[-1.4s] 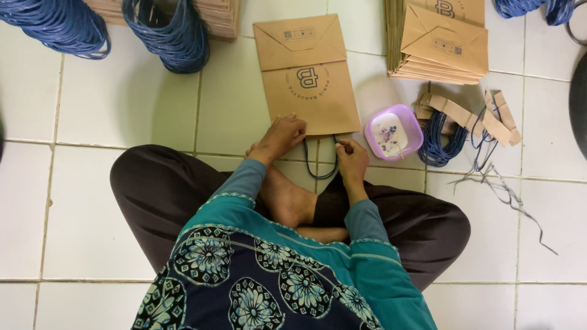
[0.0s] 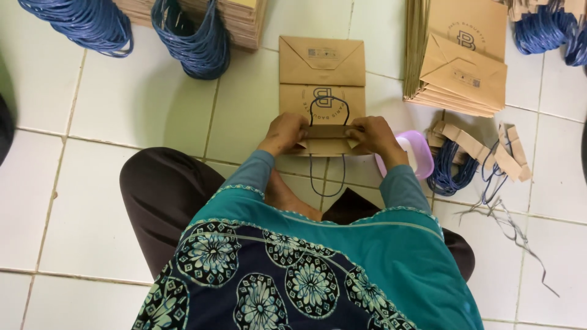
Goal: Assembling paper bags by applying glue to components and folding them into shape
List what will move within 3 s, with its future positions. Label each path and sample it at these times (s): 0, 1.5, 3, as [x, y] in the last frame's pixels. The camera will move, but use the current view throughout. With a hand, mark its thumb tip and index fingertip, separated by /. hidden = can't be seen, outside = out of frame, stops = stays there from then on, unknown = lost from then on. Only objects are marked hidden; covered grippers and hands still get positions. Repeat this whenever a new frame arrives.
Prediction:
left hand: [304, 134]/[307, 133] [302, 147]/[307, 145] [302, 134]/[307, 133]
right hand: [351, 134]/[351, 131] [343, 153]/[339, 141] [345, 133]/[346, 133]

